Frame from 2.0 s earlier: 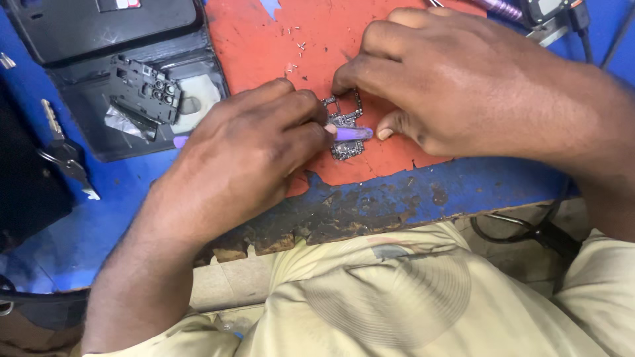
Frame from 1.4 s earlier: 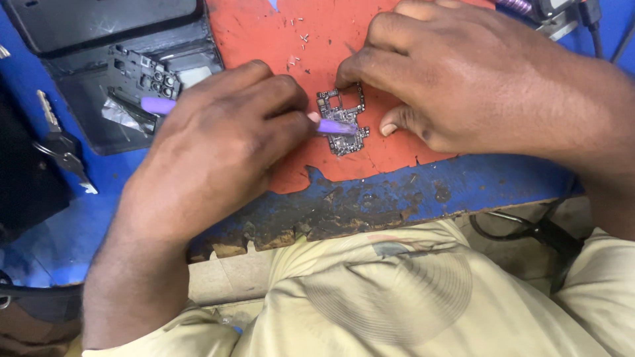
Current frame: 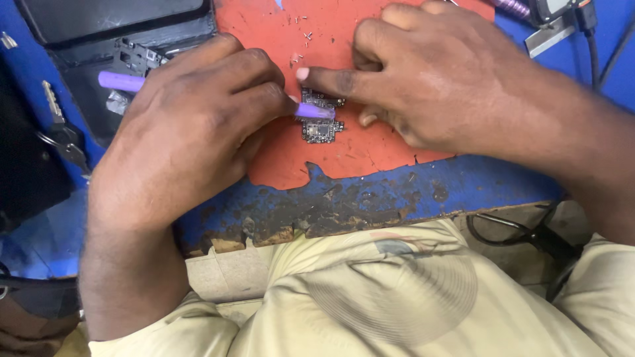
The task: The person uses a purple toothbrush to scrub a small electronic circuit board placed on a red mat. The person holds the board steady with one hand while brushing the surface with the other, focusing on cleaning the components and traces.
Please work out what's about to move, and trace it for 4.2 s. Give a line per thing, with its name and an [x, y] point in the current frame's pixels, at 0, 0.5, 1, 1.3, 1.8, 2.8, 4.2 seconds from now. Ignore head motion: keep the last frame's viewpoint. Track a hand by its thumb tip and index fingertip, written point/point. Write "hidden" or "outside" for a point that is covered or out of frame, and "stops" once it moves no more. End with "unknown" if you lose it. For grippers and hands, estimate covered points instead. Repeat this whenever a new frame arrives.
purple toothbrush: [218, 97] [220, 87] [271, 107] [268, 101] [262, 86] [258, 95] [261, 95]
small circuit board: [320, 113] [341, 119] [351, 120] stops
left hand: [270, 128]/[282, 108] [257, 125]/[282, 104] [298, 170]/[317, 128] [306, 145]/[327, 113] [295, 129]/[322, 104] [306, 129]/[320, 105] [308, 132]/[312, 115]
right hand: [364, 114]/[308, 84] [386, 103]/[333, 94] [396, 99]/[346, 82] [404, 96]/[344, 78] [404, 95]/[346, 82] stops

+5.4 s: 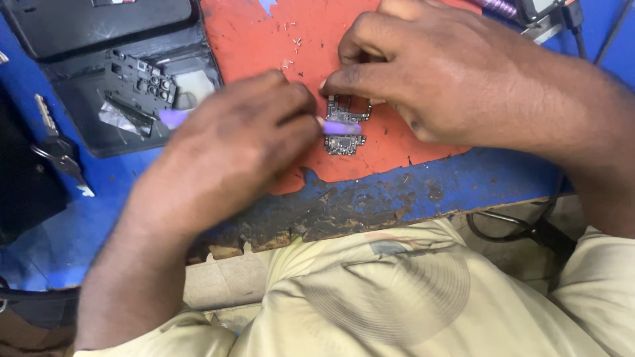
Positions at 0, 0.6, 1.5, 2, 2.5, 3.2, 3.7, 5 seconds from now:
purple toothbrush: [261, 123] [272, 127] [256, 121] [262, 120] [266, 119] [265, 113] [271, 116] [272, 117]
left hand: [288, 157]/[303, 131] [305, 164]/[312, 145] [290, 182]/[306, 147] [291, 181]/[311, 148] [290, 180]/[312, 144] [287, 174]/[312, 136] [299, 164]/[317, 135] [294, 176]/[321, 137]

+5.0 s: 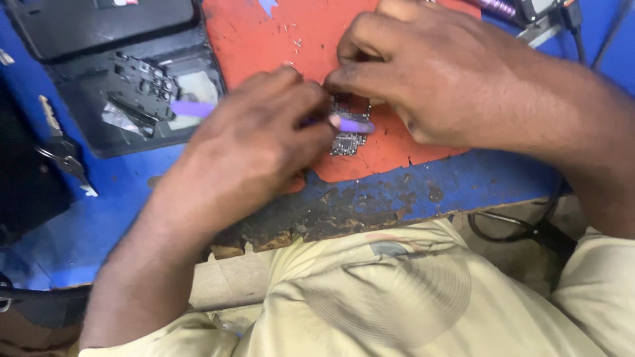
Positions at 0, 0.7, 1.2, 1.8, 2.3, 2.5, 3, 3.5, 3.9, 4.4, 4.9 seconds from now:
purple toothbrush: [273, 117] [269, 118] [271, 120] [269, 116] [259, 119] [271, 121] [250, 114] [276, 125] [270, 131] [379, 109] [402, 89]
left hand: [295, 176]/[321, 137] [300, 168]/[317, 134] [301, 159]/[318, 134] [296, 174]/[315, 140] [294, 162]/[305, 143] [301, 173]/[311, 150] [291, 166]/[297, 141] [314, 163]/[323, 144] [296, 154]/[300, 111] [297, 109]/[301, 73] [334, 172]/[341, 96]
right hand: [398, 102]/[336, 81] [390, 98]/[340, 81] [395, 105]/[337, 83] [398, 99]/[337, 80] [398, 100]/[334, 86] [394, 97]/[333, 83] [396, 103]/[336, 87] [391, 99]/[343, 86] [370, 102]/[329, 84] [401, 129]/[379, 103] [441, 99]/[429, 81]

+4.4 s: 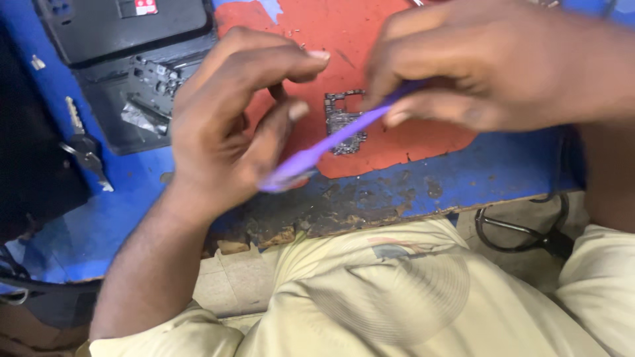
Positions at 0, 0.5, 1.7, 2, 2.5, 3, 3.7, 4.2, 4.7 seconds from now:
purple toothbrush: [382, 109] [407, 92] [417, 79] [418, 82] [389, 98] [402, 86] [388, 102] [416, 101] [389, 114]
left hand: [301, 107]/[304, 74] [338, 171]/[345, 97] [330, 171]/[340, 97] [332, 173]/[339, 96] [327, 168]/[340, 99] [324, 165]/[341, 98] [331, 168]/[341, 99] [326, 168]/[343, 98] [326, 164]/[341, 97]
right hand: [403, 128]/[381, 103] [445, 101]/[434, 84] [441, 83]/[424, 75] [453, 92]/[429, 80] [456, 109]/[420, 91] [456, 92]/[425, 81] [460, 106]/[422, 94] [446, 106]/[426, 94] [468, 127]/[421, 106]

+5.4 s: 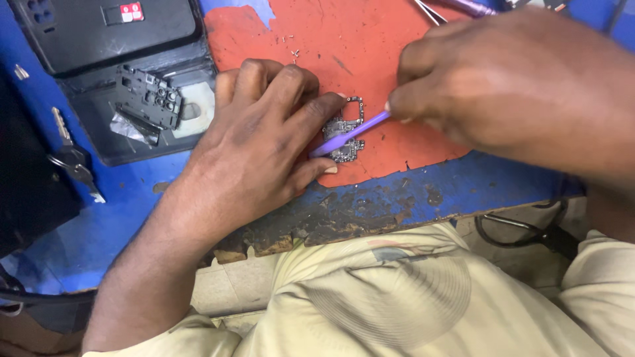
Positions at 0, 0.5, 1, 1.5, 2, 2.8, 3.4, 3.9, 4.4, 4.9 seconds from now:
purple toothbrush: [384, 116] [411, 99] [395, 103] [399, 100] [395, 100] [389, 104] [392, 113] [416, 105] [388, 117] [409, 99]
right hand: [457, 133]/[411, 110] [446, 105]/[425, 88] [439, 104]/[417, 96] [439, 103]/[422, 97] [445, 106]/[424, 98] [459, 116]/[419, 98] [454, 119]/[422, 106] [457, 104]/[430, 91] [457, 124]/[415, 107] [459, 102]/[434, 90]

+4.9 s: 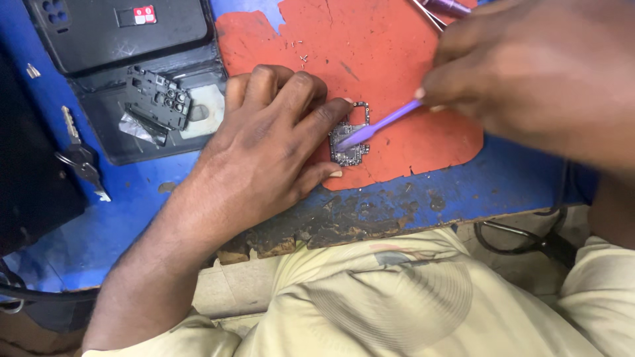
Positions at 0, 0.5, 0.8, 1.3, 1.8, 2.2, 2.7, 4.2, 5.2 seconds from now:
purple toothbrush: [413, 105] [401, 111] [389, 114] [417, 103] [388, 115] [411, 107] [389, 112] [408, 113] [399, 115]
right hand: [461, 109]/[437, 97] [469, 112]/[430, 105] [457, 125]/[412, 106] [450, 106]/[433, 91] [459, 125]/[418, 108] [447, 110]/[432, 99] [443, 123]/[420, 107] [456, 116]/[438, 107] [466, 121]/[430, 110]

